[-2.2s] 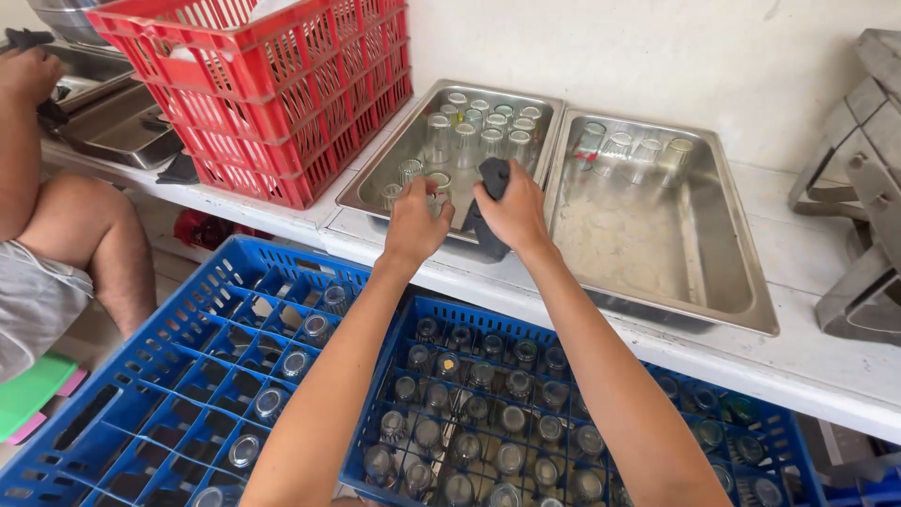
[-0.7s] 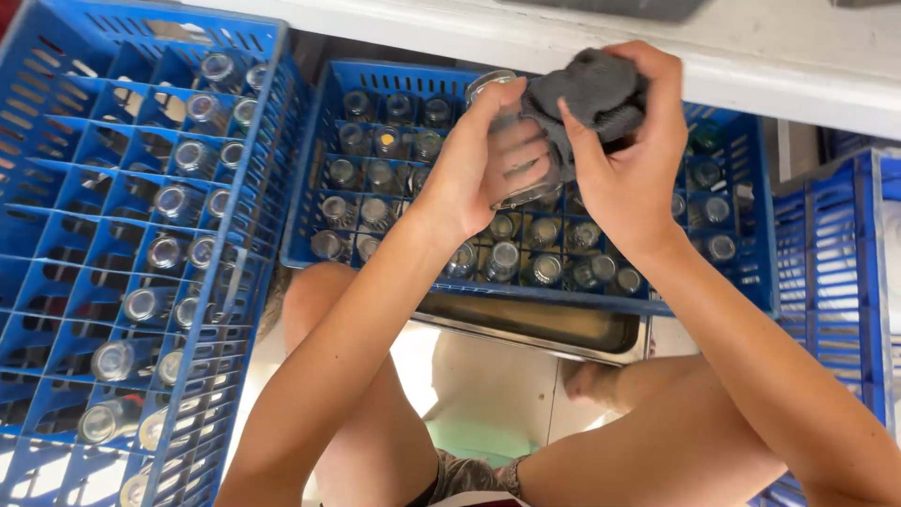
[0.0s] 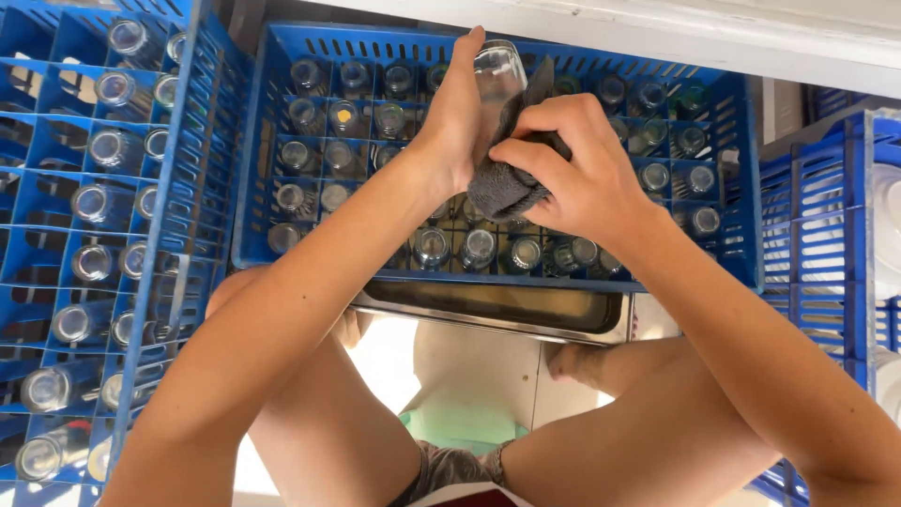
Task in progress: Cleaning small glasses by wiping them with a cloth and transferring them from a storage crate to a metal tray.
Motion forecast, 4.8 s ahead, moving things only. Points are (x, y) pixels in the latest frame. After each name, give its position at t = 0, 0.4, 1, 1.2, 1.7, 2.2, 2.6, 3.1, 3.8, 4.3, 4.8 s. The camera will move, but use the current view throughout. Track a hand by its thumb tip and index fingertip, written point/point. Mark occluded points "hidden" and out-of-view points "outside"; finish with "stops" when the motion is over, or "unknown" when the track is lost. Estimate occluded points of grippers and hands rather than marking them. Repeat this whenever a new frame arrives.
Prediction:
dark gray cloth: (512, 172) (525, 137) (582, 102) (524, 139) (503, 163) (546, 111) (553, 107) (594, 102) (572, 112) (579, 118) (564, 128)
small clear glass: (498, 87) (495, 80) (493, 103) (497, 91) (505, 78) (503, 99) (505, 85) (523, 107) (504, 115) (507, 117) (499, 113)
left hand: (483, 36)/(520, 92) (489, 29)/(523, 69) (467, 36)/(499, 53) (474, 40)/(545, 93) (486, 45)/(542, 112) (514, 32)/(528, 75) (527, 20)/(518, 72) (503, 37)/(511, 54) (478, 15)/(478, 47) (462, 7)/(468, 51) (480, 20)/(485, 54)
right hand: (483, 171)/(498, 146) (492, 181)/(485, 171) (565, 128)/(607, 111) (509, 144)/(511, 116) (480, 201)/(482, 144) (534, 114)/(568, 47) (542, 104)/(557, 69) (532, 110)/(542, 84) (509, 119)/(512, 106) (522, 126)/(510, 119) (531, 156)/(525, 118)

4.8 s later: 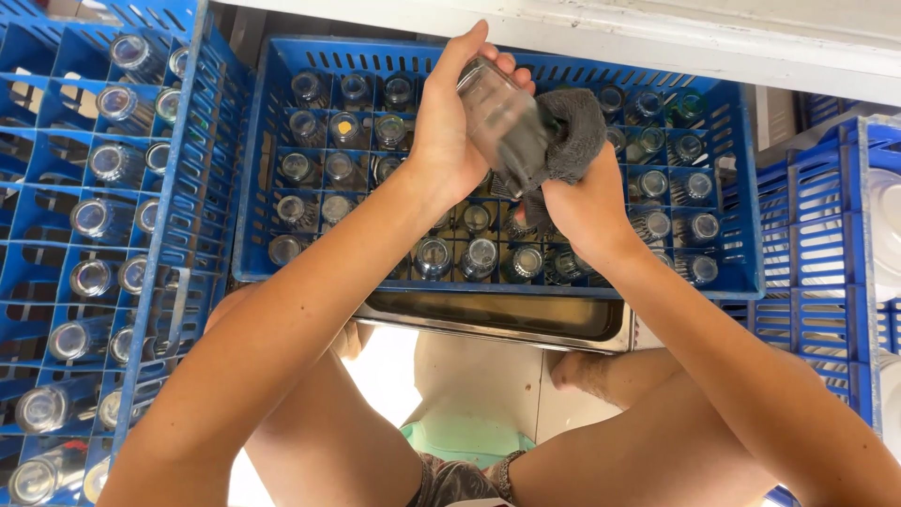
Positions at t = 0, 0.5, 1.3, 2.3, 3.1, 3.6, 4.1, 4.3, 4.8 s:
dark gray cloth: (566, 138) (559, 139) (549, 188) (525, 192) (552, 195) (559, 193) (548, 200) (532, 202) (535, 208)
small clear glass: (503, 124) (503, 121) (501, 165) (492, 178) (506, 163) (510, 174) (503, 182) (497, 184) (495, 187)
left hand: (483, 33)/(488, 67) (480, 41)/(492, 65) (493, 87)/(500, 105) (499, 119)/(487, 141) (520, 44)/(470, 25) (517, 98)/(515, 90) (509, 115)/(514, 124) (505, 115)/(505, 137) (502, 129)/(510, 144)
right hand: (534, 166)/(526, 128) (543, 166)/(548, 187) (533, 179)/(536, 192) (532, 197)/(532, 183) (555, 177)/(543, 205) (542, 197)/(520, 225) (536, 211)/(527, 240) (532, 198)/(526, 200) (536, 208)/(530, 229)

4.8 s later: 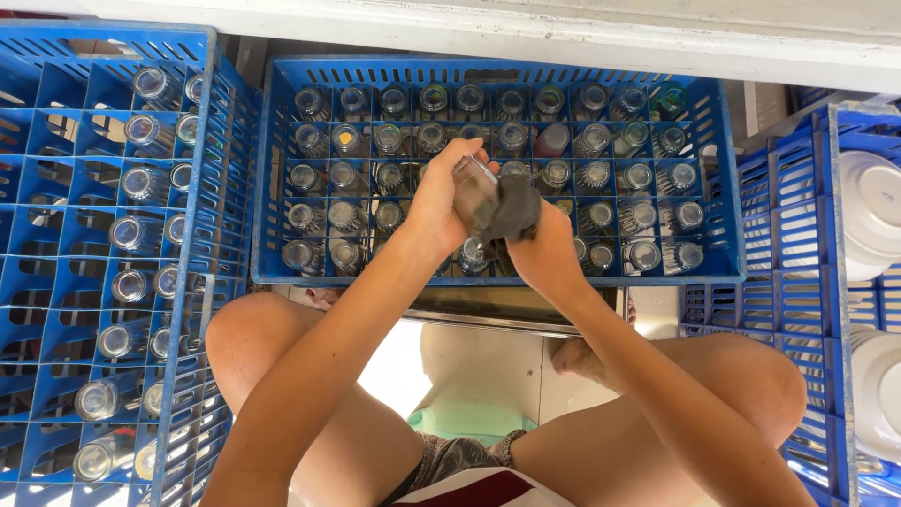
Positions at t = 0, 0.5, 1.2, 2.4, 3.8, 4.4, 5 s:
dark gray cloth: (512, 211) (526, 211) (504, 214) (509, 216) (486, 215) (480, 263) (571, 183)
small clear glass: (476, 194) (485, 193) (474, 195) (477, 195) (472, 183) (467, 166) (498, 197)
left hand: (479, 144)/(488, 155) (488, 137)/(495, 149) (483, 147)/(488, 161) (485, 143)/(491, 158) (457, 160)/(482, 178) (453, 128)/(433, 136) (484, 149)/(480, 151)
right hand: (513, 211)/(509, 230) (509, 212)/(505, 244) (501, 197)/(500, 230) (513, 207)/(510, 231) (494, 219)/(505, 215) (487, 238)/(479, 253) (585, 187)/(583, 146)

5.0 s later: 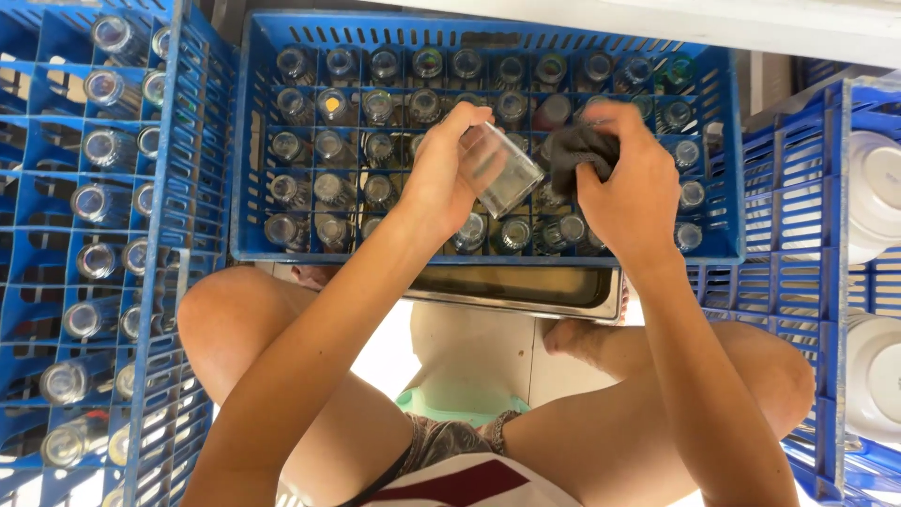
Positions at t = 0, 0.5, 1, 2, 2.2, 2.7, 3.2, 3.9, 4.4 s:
dark gray cloth: (577, 155) (592, 194) (553, 168) (519, 139) (522, 139) hidden hidden hidden hidden
small clear glass: (498, 169) (486, 154) (502, 158) (478, 138) (480, 139) (483, 180) (465, 173) (463, 186) (462, 187)
left hand: (485, 115)/(479, 118) (458, 99)/(509, 126) (500, 115)/(464, 135) (451, 94)/(487, 90) (449, 95)/(477, 88) (448, 134)/(451, 150) (442, 135)/(454, 158) (444, 139)/(446, 159) (446, 140)/(442, 161)
right hand: (593, 160)/(593, 114) (608, 140)/(604, 114) (522, 172)/(528, 133) (470, 160)/(489, 104) (471, 164)/(496, 106) (470, 199)/(494, 158) (458, 192)/(478, 155) (463, 203)/(471, 168) (460, 204)/(472, 175)

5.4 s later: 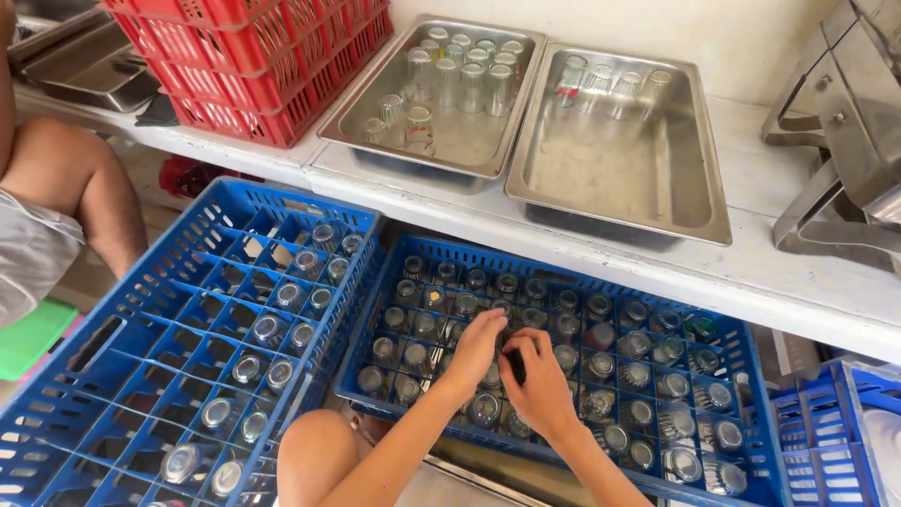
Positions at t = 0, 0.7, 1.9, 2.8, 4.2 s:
dark gray cloth: (515, 366) (470, 118) (517, 144) (563, 295) (597, 287)
glass with pink and green print: (418, 131) (418, 131) (450, 109) (551, 315) (562, 306)
left hand: (502, 318)/(506, 310) (459, 94)/(446, 83) (420, 97)/(440, 123) (573, 326)/(564, 279) (557, 261)/(595, 283)
right hand: (500, 360)/(506, 350) (467, 91)/(476, 86) (453, 135)/(457, 97) (576, 315)/(563, 309) (592, 307)/(593, 280)

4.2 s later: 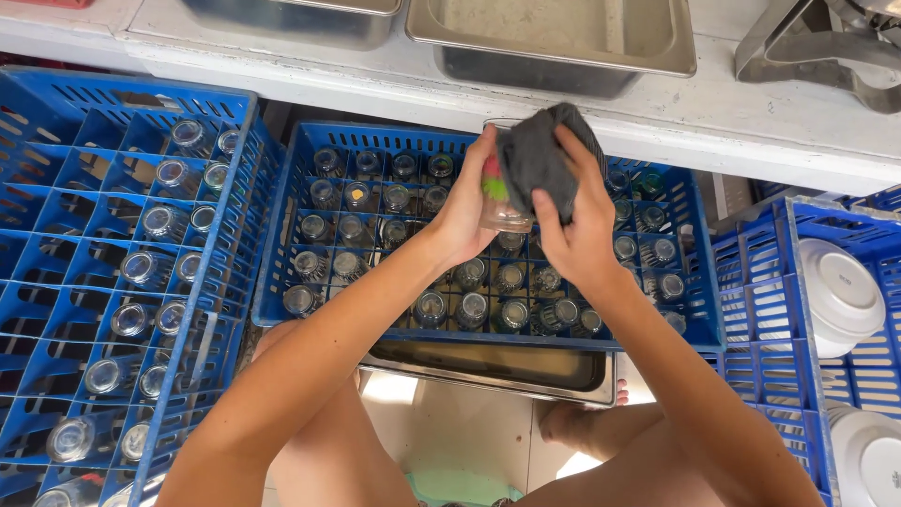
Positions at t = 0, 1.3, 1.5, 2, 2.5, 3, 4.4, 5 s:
dark gray cloth: (546, 158) (520, 213) (538, 202) (548, 184) (552, 180) (535, 185) (567, 174) (563, 180)
glass with pink and green print: (504, 190) (486, 252) (508, 253) (500, 217) (510, 203) (486, 201) (513, 200) (506, 200)
left hand: (492, 129)/(543, 154) (509, 154)/(510, 180) (485, 168)/(535, 207) (479, 180)/(491, 192) (493, 160)/(514, 188) (472, 158)/(479, 166) (496, 159)/(507, 190) (506, 191)/(496, 181)
right hand: (541, 187)/(540, 150) (515, 229)/(531, 187) (521, 203)/(534, 192) (544, 193)/(551, 172) (535, 193)/(544, 180) (529, 201)/(538, 193) (557, 176)/(562, 189) (553, 194)/(557, 173)

